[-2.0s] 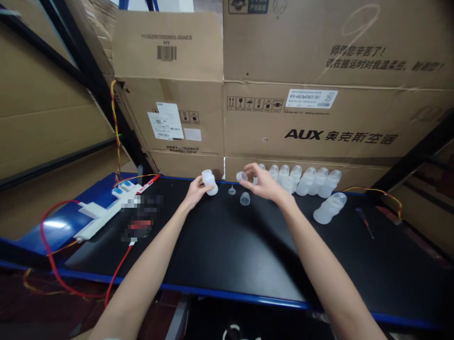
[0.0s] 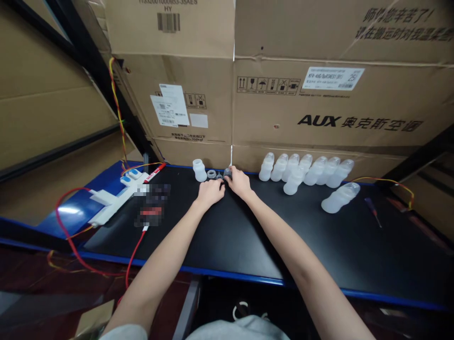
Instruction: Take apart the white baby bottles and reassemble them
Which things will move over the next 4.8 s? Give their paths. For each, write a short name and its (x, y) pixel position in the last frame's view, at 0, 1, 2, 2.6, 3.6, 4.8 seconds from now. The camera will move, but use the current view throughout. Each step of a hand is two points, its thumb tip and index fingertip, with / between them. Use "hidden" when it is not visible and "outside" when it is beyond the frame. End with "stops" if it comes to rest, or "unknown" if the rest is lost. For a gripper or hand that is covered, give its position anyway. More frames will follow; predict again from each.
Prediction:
white baby bottle: (293, 182) (287, 187) (285, 185) (264, 200) (283, 185) (263, 198)
clear dome cap: (298, 173) (286, 178) (225, 183) (230, 182) stops
clear silicone nipple: hidden hidden hidden (251, 197) (214, 179) (219, 181)
translucent screw ring: hidden hidden hidden hidden (276, 180) (255, 197)
left hand: (224, 186)/(222, 183) (239, 189)/(237, 179) (231, 186)/(222, 180) (254, 203)/(255, 191) (220, 183)/(218, 180) (254, 200)/(255, 194)
right hand: (227, 177)/(230, 168) (277, 187)/(283, 175) (276, 189)/(283, 178) (259, 207)/(257, 193) (276, 189)/(281, 178) (259, 201)/(255, 190)

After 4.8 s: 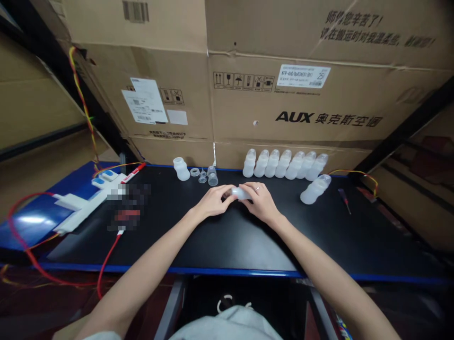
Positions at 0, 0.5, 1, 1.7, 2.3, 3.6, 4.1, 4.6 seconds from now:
white baby bottle: (245, 194) (244, 191) (248, 190) (261, 182) (255, 183) (176, 173) stops
white baby bottle: (314, 191) (314, 191) (314, 191) (314, 191) (314, 191) (308, 193) (247, 202) (237, 197)
translucent screw ring: (238, 193) (235, 192) (239, 192) (191, 185) (193, 178) stops
clear dome cap: (324, 180) (324, 180) (324, 180) (324, 180) (324, 180) hidden (261, 193) (247, 185)
left hand: (236, 196)/(237, 190) (232, 190)/(231, 204) (242, 203)/(241, 184) (194, 190)/(188, 183) (202, 180)/(194, 178) (186, 177)/(163, 154) (250, 213)/(246, 192) (241, 200)/(242, 200)
right hand: (241, 197)/(237, 186) (248, 194)/(237, 192) (252, 189)/(245, 185) (254, 186)/(260, 174) (250, 189)/(258, 177) (315, 164)/(314, 165) (269, 176)/(265, 177) (306, 157)/(304, 160)

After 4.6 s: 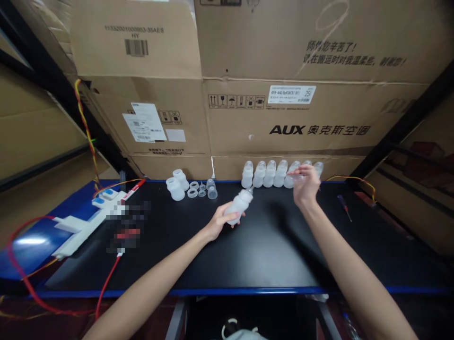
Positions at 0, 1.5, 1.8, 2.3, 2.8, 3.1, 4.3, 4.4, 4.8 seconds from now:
white baby bottle: (237, 209) (216, 196) (218, 198) (225, 207) (217, 203) (216, 199) (182, 191) (180, 192) (176, 189)
clear dome cap: (246, 196) (227, 193) (228, 199) (211, 194) stops
clear silicone nipple: hidden hidden hidden (232, 199) (224, 197) (228, 186) (205, 205) (202, 206) (199, 199)
translucent screw ring: hidden hidden hidden hidden hidden (220, 192) (182, 183) (180, 185) (176, 182)
left hand: (240, 213)/(241, 211) (217, 198)/(216, 187) (222, 201)/(221, 191) (228, 207)/(229, 201) (226, 205)/(225, 191) (222, 200)/(223, 195) (189, 193)/(183, 188) (190, 190)/(179, 187) (179, 189)/(180, 185)
right hand: (301, 166)/(300, 169) (225, 195)/(226, 184) (221, 198)/(229, 196) (228, 203)/(223, 195) (224, 195)/(235, 202) (228, 184)/(234, 194) (206, 209)/(207, 204) (203, 207)/(206, 203) (205, 203)/(204, 197)

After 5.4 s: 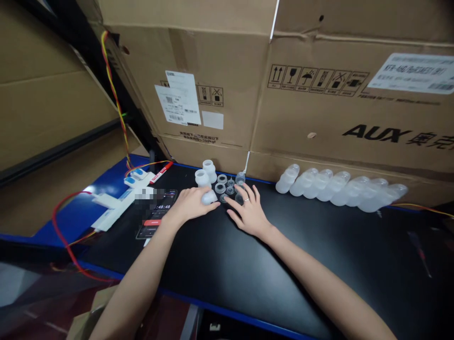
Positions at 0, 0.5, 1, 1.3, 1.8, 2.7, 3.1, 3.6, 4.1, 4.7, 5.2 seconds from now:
white baby bottle: (209, 197) (209, 199) (223, 204) (197, 198) (191, 191) stops
white baby bottle: (287, 179) (287, 179) (287, 179) (287, 179) (287, 179) (279, 191) (269, 219) (267, 233) (266, 239) (258, 226) (255, 218)
translucent screw ring: (214, 195) (214, 196) (230, 202) (219, 205) (215, 202) (215, 198) stops
clear dome cap: (293, 171) (293, 171) (293, 171) (293, 171) (293, 171) (284, 186) (283, 209) (267, 210) (245, 210) stops
clear silicone nipple: hidden hidden hidden hidden hidden hidden hidden (273, 229) (282, 238) (273, 216) (281, 192)
translucent screw ring: hidden hidden hidden hidden hidden hidden hidden (272, 231) (279, 238) (269, 220) (262, 212)
left hand: (217, 202)/(211, 196) (216, 202)/(214, 192) (228, 210)/(230, 194) (211, 196)/(204, 188) (196, 190)/(189, 186) (259, 227)/(261, 218) (276, 234)/(275, 217) (272, 249)/(274, 227) (273, 253)/(275, 233) (268, 237)/(265, 219) (261, 232)/(257, 211)
right hand: (229, 211)/(226, 199) (229, 210)/(227, 201) (231, 209)/(229, 205) (223, 211)/(220, 206) (214, 211)/(214, 209) (277, 192)/(284, 180) (280, 216)/(281, 203) (266, 213)/(268, 201) (252, 210)/(251, 203) (271, 219)/(275, 220) (282, 188)/(276, 192)

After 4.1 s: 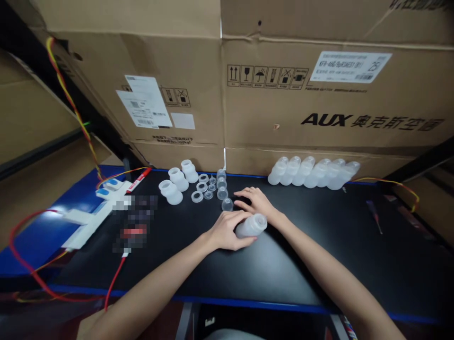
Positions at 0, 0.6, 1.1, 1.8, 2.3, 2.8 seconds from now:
white baby bottle: (250, 227) (241, 215) (233, 209) (193, 206) (187, 220) (172, 271)
clear silicone nipple: (262, 222) (251, 203) (255, 179) hidden hidden hidden
translucent screw ring: (260, 223) (249, 207) (237, 201) (198, 197) (199, 208) (188, 200)
left hand: (255, 237)/(256, 219) (249, 223)/(245, 207) (239, 219)/(235, 200) (203, 210)/(194, 198) (197, 225)/(199, 217) (171, 279)/(189, 261)
right hand: (235, 202)/(234, 196) (247, 205)/(253, 206) (253, 175)/(251, 181) (211, 207)/(203, 189) (202, 215)/(192, 207) (197, 206)/(190, 187)

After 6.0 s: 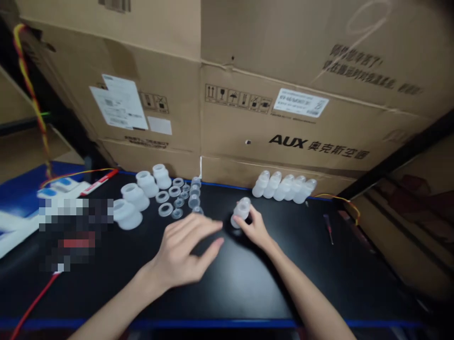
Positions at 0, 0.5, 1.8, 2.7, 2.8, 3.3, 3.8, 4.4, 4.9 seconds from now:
white baby bottle: (240, 213) (240, 217) (257, 211) (235, 234) (235, 235) (239, 227) (238, 235) (238, 243) (248, 217)
clear dome cap: (245, 205) (229, 217) (203, 231) hidden hidden hidden hidden (196, 232) (196, 232)
clear silicone nipple: hidden hidden (250, 205) (225, 232) (225, 234) (226, 225) (222, 232) (223, 243) (183, 210)
left hand: (224, 236)/(228, 216) (231, 222)/(234, 211) (213, 227)/(214, 208) (217, 235)/(225, 241) (216, 234)/(224, 240) (220, 223)/(224, 230) (225, 238)/(220, 236) (225, 242)/(215, 253) (189, 214)/(184, 215)
right hand: (238, 217)/(240, 208) (239, 218)/(236, 209) (252, 212)/(254, 200) (227, 240)/(226, 226) (229, 237)/(228, 223) (234, 228)/(232, 215) (232, 238)/(231, 223) (231, 248)/(229, 237) (243, 220)/(244, 209)

